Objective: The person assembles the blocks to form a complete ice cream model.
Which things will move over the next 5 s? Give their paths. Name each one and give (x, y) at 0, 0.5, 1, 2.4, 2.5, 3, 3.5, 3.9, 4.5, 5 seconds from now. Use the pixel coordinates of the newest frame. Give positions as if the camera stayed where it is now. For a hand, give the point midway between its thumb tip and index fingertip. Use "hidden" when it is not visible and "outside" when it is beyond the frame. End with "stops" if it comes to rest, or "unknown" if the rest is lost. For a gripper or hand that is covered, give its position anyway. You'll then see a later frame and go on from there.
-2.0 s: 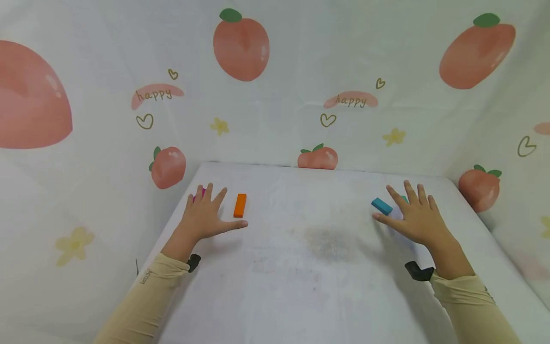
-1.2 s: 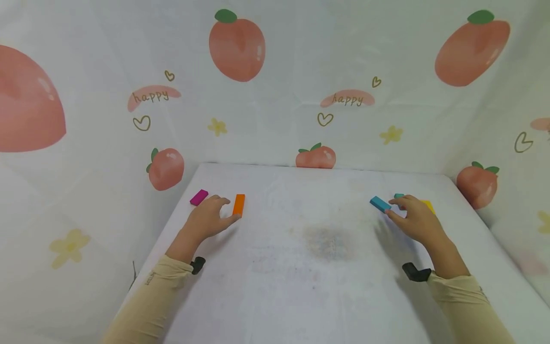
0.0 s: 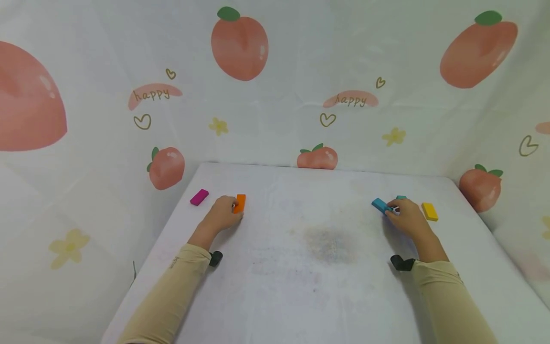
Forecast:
long orange block: (240, 204) (240, 204) (244, 206) (273, 232) (274, 234) (279, 240) (277, 245) stops
blue block: (382, 205) (381, 206) (380, 206) (356, 204) (354, 204) (345, 205) stops
left hand: (236, 211) (237, 211) (241, 214) (271, 243) (272, 245) (279, 242) (316, 215) (327, 203) (332, 206) (335, 207)
right hand: (387, 210) (387, 211) (386, 211) (362, 209) (360, 209) (350, 211) stops

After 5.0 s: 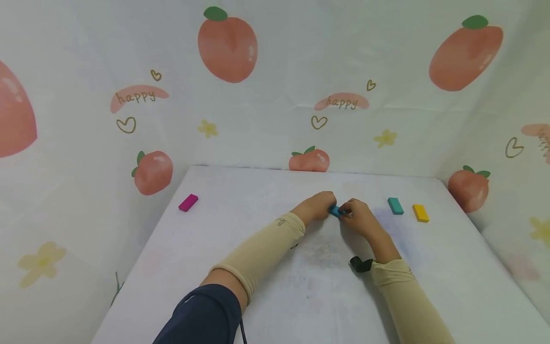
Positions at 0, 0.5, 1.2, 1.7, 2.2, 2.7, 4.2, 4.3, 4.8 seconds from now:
blue block: (336, 211) (332, 212) (311, 210) (291, 210) (277, 215) (273, 222) (273, 227) stops
left hand: (327, 210) (323, 210) (303, 207) (285, 208) (271, 214) (266, 222) (265, 228) stops
right hand: (340, 215) (336, 215) (315, 212) (296, 212) (282, 217) (277, 224) (310, 214) (324, 208) (390, 199)

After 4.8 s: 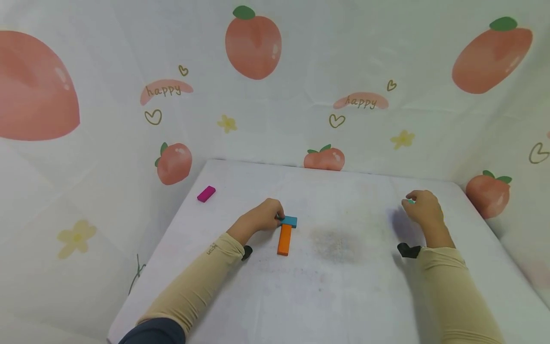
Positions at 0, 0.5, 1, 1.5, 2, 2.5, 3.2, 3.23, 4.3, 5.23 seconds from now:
teal block: (410, 202) (408, 205) (409, 206) (407, 205) (393, 202) (367, 198) (329, 196) (327, 197) (291, 208) (289, 213)
right hand: (406, 199) (414, 208) (417, 212) (414, 211) (399, 208) (372, 202) (331, 201) (330, 202) (294, 211) (292, 214)

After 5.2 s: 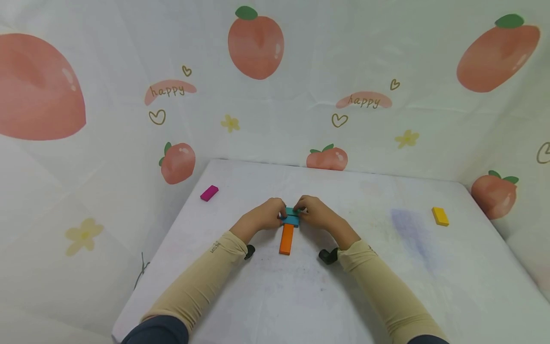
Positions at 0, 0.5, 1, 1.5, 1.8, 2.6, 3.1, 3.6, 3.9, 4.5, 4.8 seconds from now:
right hand: (294, 214) (293, 216) (293, 217) (293, 217) (294, 218) (304, 216) (355, 205) (411, 202) (435, 211) (443, 222) (448, 221)

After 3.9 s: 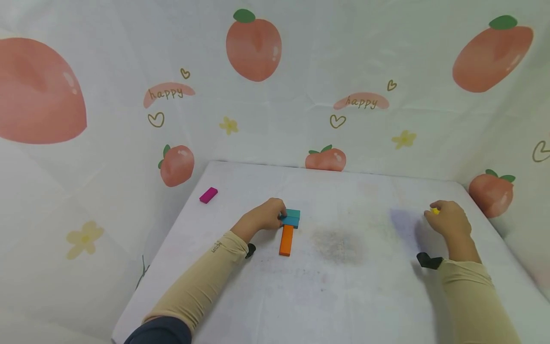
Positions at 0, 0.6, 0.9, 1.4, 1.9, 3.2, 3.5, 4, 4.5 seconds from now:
yellow block: (435, 211) (436, 212) (437, 212) (436, 213) (420, 208) (351, 193) (338, 192) (321, 192) (306, 196)
right hand: (434, 210) (442, 222) (446, 220) (445, 222) (427, 217) (354, 199) (340, 198) (322, 198) (308, 202)

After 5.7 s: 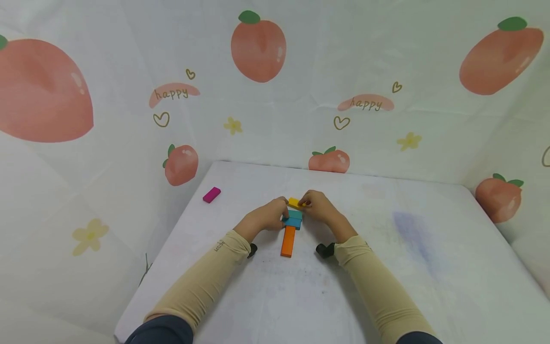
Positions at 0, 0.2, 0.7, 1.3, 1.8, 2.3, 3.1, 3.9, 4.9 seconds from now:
left hand: (285, 223) (285, 224) (285, 223) (285, 223) (283, 223) (283, 223) (284, 222) (249, 200) (209, 199)
right hand: (299, 207) (297, 208) (298, 208) (297, 209) (292, 217) stops

